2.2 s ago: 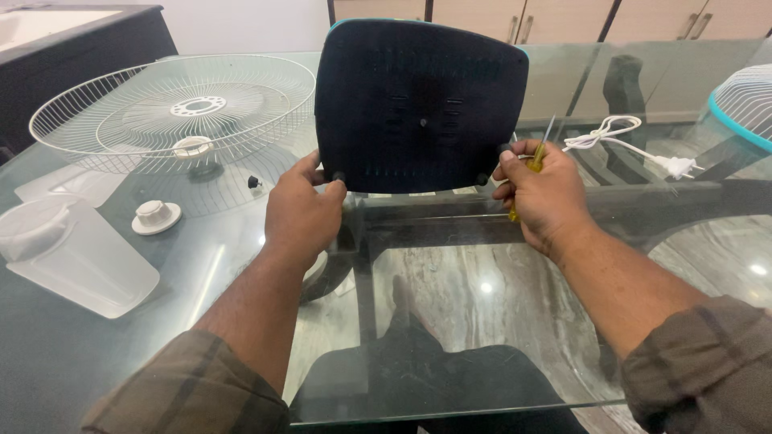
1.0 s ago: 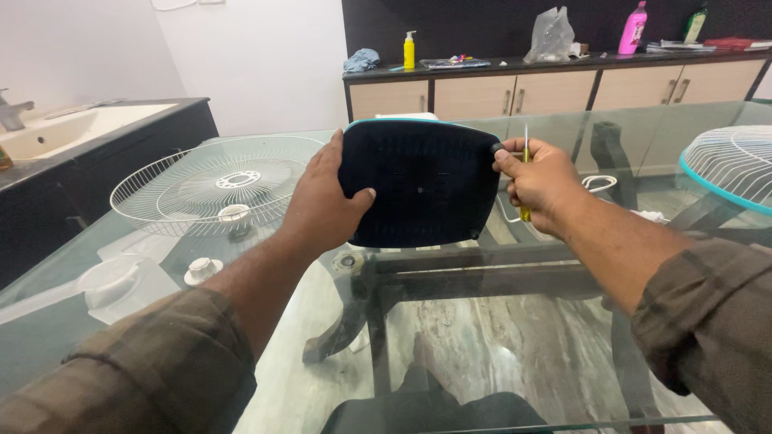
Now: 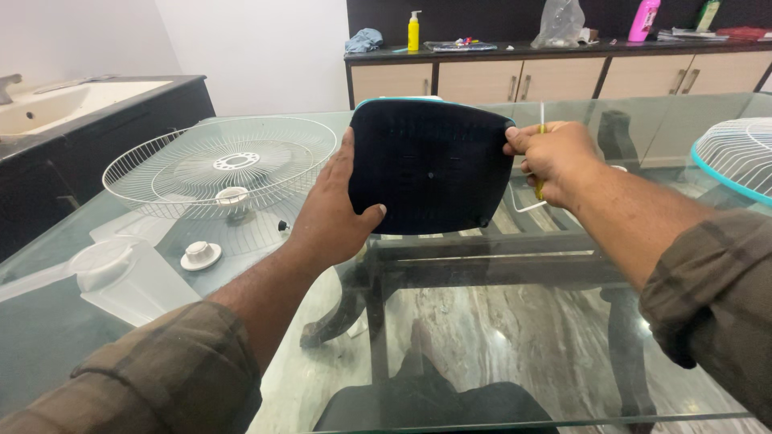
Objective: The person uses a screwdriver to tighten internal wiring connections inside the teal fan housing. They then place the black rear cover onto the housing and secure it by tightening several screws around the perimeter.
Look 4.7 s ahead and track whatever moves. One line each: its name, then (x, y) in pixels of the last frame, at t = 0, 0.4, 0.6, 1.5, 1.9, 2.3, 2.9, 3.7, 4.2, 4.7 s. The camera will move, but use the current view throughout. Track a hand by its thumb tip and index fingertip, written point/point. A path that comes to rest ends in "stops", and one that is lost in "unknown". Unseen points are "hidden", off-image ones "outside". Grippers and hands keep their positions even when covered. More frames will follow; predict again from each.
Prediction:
yellow-handled screwdriver: (542, 152) (538, 161) (536, 164) (547, 141) (539, 161) (514, 188) (518, 161) (519, 164) (516, 175) (530, 171)
left hand: (380, 210)/(342, 130) (382, 216)/(343, 131) (378, 219)/(341, 135) (474, 189)/(508, 118) (459, 184)/(504, 123) (453, 179)/(502, 124) (457, 176)/(503, 122) (458, 176)/(506, 122) (460, 176)/(508, 122) (452, 176)/(506, 122)
right hand: (506, 133)/(507, 139) (508, 130)/(504, 124) (508, 131)/(505, 128) (510, 128)/(508, 133) (512, 142)/(507, 136) (501, 175)/(492, 170) (512, 160)/(502, 158) (516, 152)/(504, 160) (508, 152)/(503, 163) (514, 155)/(519, 162)

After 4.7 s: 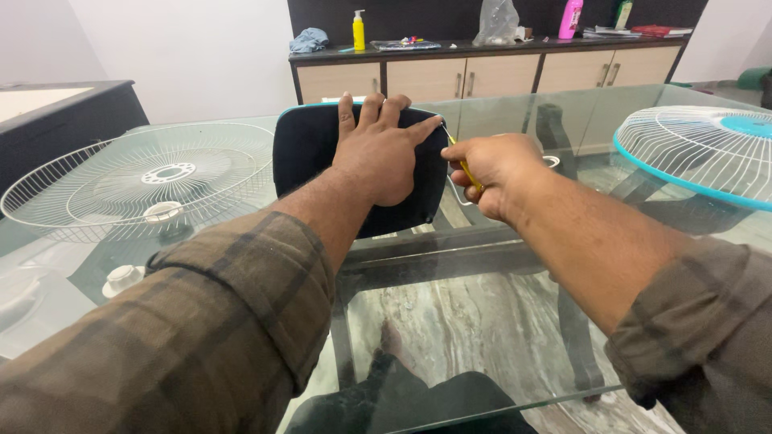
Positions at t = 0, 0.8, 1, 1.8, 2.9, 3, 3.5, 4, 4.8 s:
yellow-handled screwdriver: (464, 165) (461, 151) (459, 143) (449, 138) (450, 142) (452, 146) (451, 145) (459, 148) (449, 138)
right hand: (449, 150)/(454, 156) (460, 131)/(448, 156) (453, 142)/(461, 147) (453, 140)/(447, 157) (450, 145)/(452, 158) (456, 138)/(450, 158) (452, 139)/(452, 157) (443, 133)/(450, 139) (445, 144)/(449, 152)

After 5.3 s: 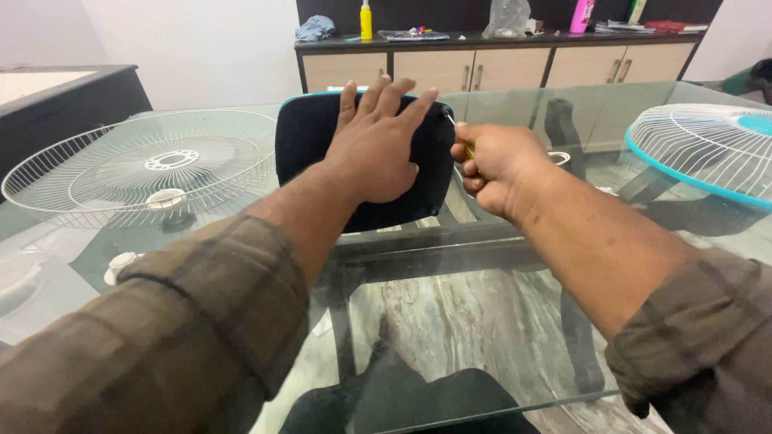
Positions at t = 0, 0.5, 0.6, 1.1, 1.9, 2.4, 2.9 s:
teal fan base with black cover: (362, 163) (376, 159) (380, 159) stops
yellow-handled screwdriver: (463, 139) (472, 136) (479, 133) (471, 131) (364, 231) (348, 240) (344, 240)
left hand: (405, 167)/(433, 89) (308, 171)/(302, 132) (312, 172)/(309, 129) (311, 175)/(308, 128) (288, 260)/(276, 233) (237, 247)/(219, 226) (239, 226)/(226, 216)
right hand: (460, 126)/(462, 140) (465, 146)/(469, 144) (474, 139)/(478, 138) (479, 119)/(459, 134) (346, 245)/(367, 250) (339, 250)/(354, 249) (339, 253)/(357, 254)

